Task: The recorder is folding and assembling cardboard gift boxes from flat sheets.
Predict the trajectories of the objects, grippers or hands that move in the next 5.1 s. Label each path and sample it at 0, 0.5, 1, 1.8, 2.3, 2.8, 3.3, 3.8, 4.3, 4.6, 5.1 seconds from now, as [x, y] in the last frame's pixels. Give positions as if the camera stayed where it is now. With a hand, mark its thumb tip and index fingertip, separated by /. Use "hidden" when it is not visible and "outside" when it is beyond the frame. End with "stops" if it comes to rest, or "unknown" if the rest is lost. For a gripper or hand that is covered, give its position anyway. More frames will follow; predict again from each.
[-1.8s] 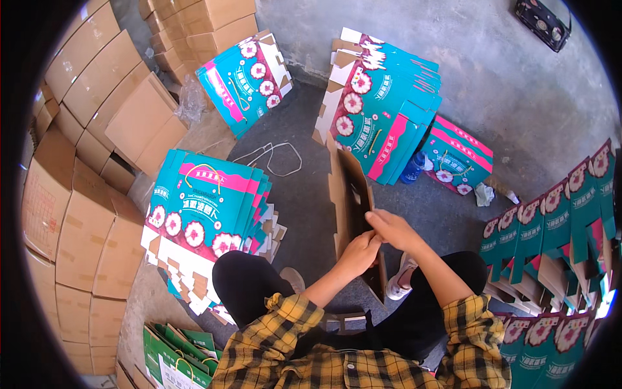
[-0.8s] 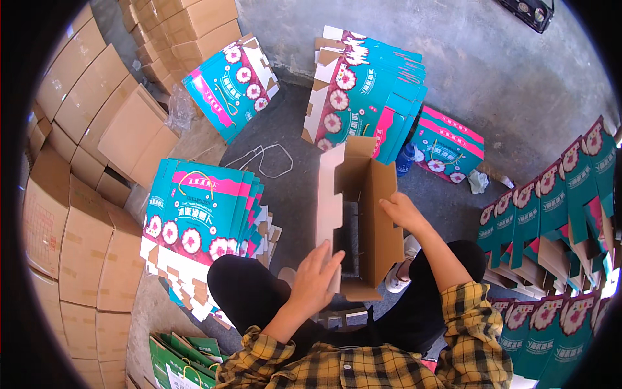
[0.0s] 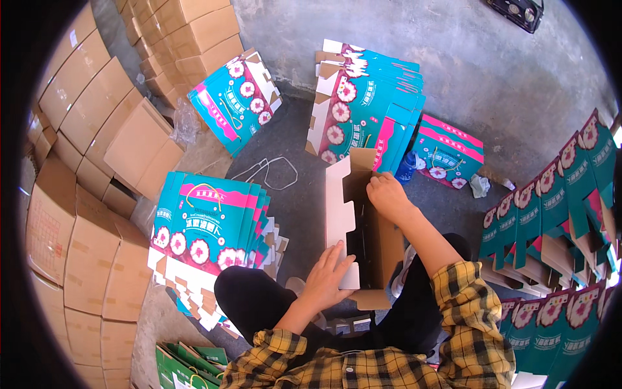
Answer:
teal and pink cardboard gift box: [363, 229] [377, 228] [371, 234] [358, 240] [359, 240] [348, 230] [348, 230] [353, 233] [356, 227] [352, 235] [349, 234]
left hand: [353, 286]/[353, 256] [365, 291]/[364, 260] [364, 289]/[356, 267] [332, 286]/[340, 268] [327, 284]/[334, 268] [330, 260]/[307, 241] [344, 268]/[337, 247] [347, 268]/[343, 250] [356, 264]/[362, 239] [513, 358]/[552, 324] outside/[485, 384]
right hand: [375, 195]/[368, 184] [389, 153]/[397, 139] [376, 188]/[380, 171] [401, 208]/[411, 199] [409, 216]/[419, 210] [404, 205]/[402, 196] [388, 221]/[384, 194] [387, 247]/[378, 225] [386, 241]/[389, 219] stops

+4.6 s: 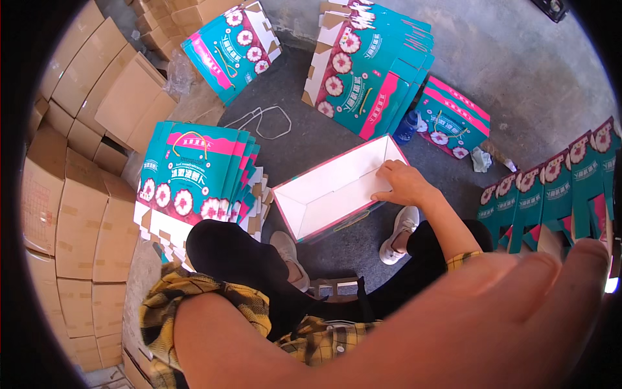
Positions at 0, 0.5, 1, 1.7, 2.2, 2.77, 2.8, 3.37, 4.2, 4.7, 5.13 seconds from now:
teal and pink cardboard gift box: [340, 190] [337, 188] [337, 190] [332, 148] [339, 173] [344, 197] [344, 197] [348, 197] [344, 202] stops
left hand: [518, 372]/[569, 337] outside [264, 182]/[278, 193] [259, 181]/[269, 172] [265, 197]/[274, 193] [297, 202]/[288, 191] [299, 202]/[290, 192] [307, 209]/[294, 200] [305, 213]/[303, 200] [308, 222]/[305, 193] [307, 220]/[305, 192]
right hand: [374, 195]/[380, 174] [377, 194]/[383, 173] [402, 139]/[395, 147] [417, 135]/[403, 136] [405, 166]/[398, 169] [390, 176]/[388, 169] [387, 178]/[386, 171] [386, 154]/[401, 157] [381, 197]/[372, 167] [384, 190]/[381, 165] [382, 189]/[388, 197]

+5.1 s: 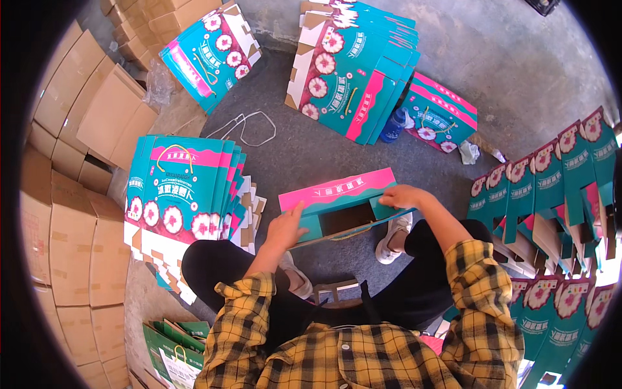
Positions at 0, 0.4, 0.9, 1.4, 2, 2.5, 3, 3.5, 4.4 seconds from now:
teal and pink cardboard gift box: [342, 208] [341, 207] [342, 206] [338, 207] [354, 199] [430, 190] [451, 195] [445, 194] [437, 187]
left hand: [305, 228]/[301, 200] [301, 226]/[273, 203] [299, 228]/[278, 205] [299, 227]/[282, 220] [310, 217]/[302, 215] [390, 195]/[375, 184] [420, 202]/[414, 186] [418, 217]/[407, 203] [321, 224]/[315, 200]
right hand: [379, 192]/[385, 199] [391, 204]/[406, 193] [391, 208]/[403, 204] [390, 208]/[400, 205] [402, 199]/[409, 199] [471, 192]/[476, 182] [476, 228]/[484, 224] [466, 223]/[462, 226] [447, 222]/[440, 226]

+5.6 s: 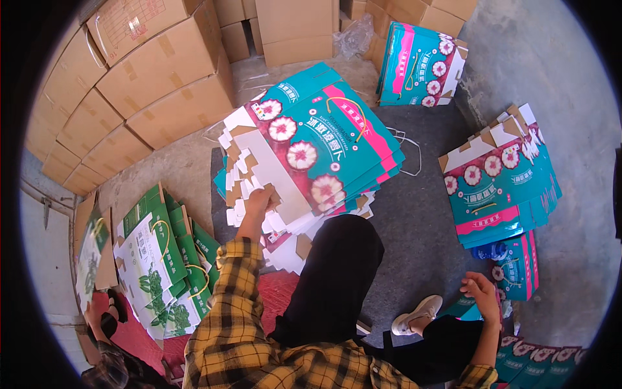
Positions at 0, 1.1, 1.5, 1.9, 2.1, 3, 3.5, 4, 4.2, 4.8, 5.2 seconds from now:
teal and pink cardboard gift box: [301, 146] [458, 255] [463, 259] [447, 258] [435, 273] [468, 264] [453, 257] [447, 262] [447, 264] [448, 259] [443, 258]
left hand: [275, 185]/[275, 189] [442, 295]/[447, 285] [418, 303]/[422, 292] [444, 241]/[453, 205] [436, 273]/[437, 249] [462, 267]/[462, 257] [426, 275]/[444, 251] [423, 309]/[442, 288] [425, 305]/[442, 285] [419, 314]/[433, 291] [436, 316]/[448, 295]
right hand: [472, 279]/[469, 274] [462, 279]/[457, 273] [479, 278]/[474, 271] [491, 290]/[489, 275] [490, 291]/[483, 279] [502, 283]/[514, 276] [484, 267]/[478, 274] [486, 259]/[481, 266] [484, 261]/[479, 267] [476, 261]/[472, 266] [475, 265]/[470, 269]

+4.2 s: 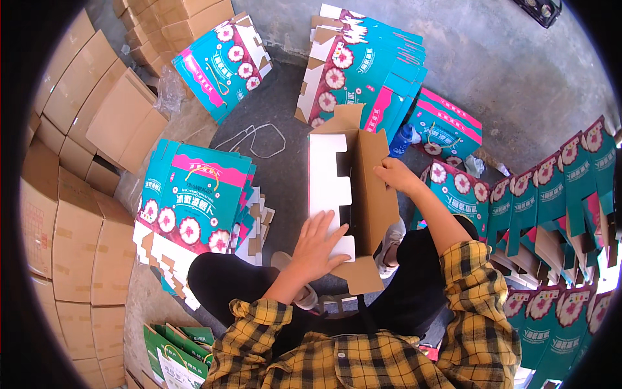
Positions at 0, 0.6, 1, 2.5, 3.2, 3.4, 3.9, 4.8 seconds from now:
teal and pink cardboard gift box: [350, 196] [347, 193] [344, 195] [322, 211] [327, 219] [335, 233] [321, 175] [338, 216]
left hand: [346, 254]/[344, 225] [346, 266]/[338, 238] [372, 250]/[362, 226] [324, 252]/[313, 231] [248, 227]/[264, 226] [263, 231]/[278, 230] [255, 224]/[263, 214] [287, 230]/[281, 221]
right hand: [374, 165]/[378, 173] [370, 171]/[374, 177] [370, 177]/[374, 182] [362, 221]/[351, 199] [382, 152]/[378, 164] [379, 166]/[379, 185] [402, 156]/[393, 163] [378, 176]/[377, 171]

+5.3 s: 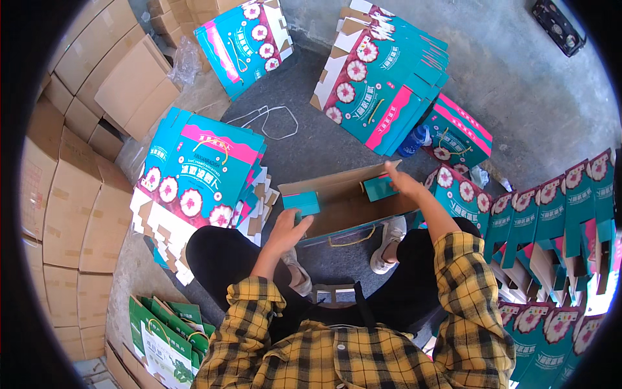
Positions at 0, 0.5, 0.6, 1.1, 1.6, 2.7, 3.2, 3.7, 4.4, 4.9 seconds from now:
teal and pink cardboard gift box: [348, 204] [347, 208] [343, 209] [335, 210] [337, 210] [342, 211] [373, 184] [476, 167] [475, 195] [467, 199]
left hand: [309, 217]/[296, 208] [292, 219]/[283, 212] [288, 220]/[280, 211] [299, 213]/[276, 204] [306, 228]/[277, 205] [308, 228]/[281, 220] [328, 200]/[310, 189] [438, 179]/[434, 149] [436, 229]/[434, 205] [379, 242]/[379, 217]
right hand: [385, 162]/[387, 174] [386, 192]/[389, 169] [383, 199]/[381, 170] [375, 201]/[366, 171] [375, 200]/[368, 174] [384, 204]/[395, 197] [428, 172]/[440, 160] [500, 212]/[512, 209] [479, 227]/[491, 218] [447, 201]/[452, 179]

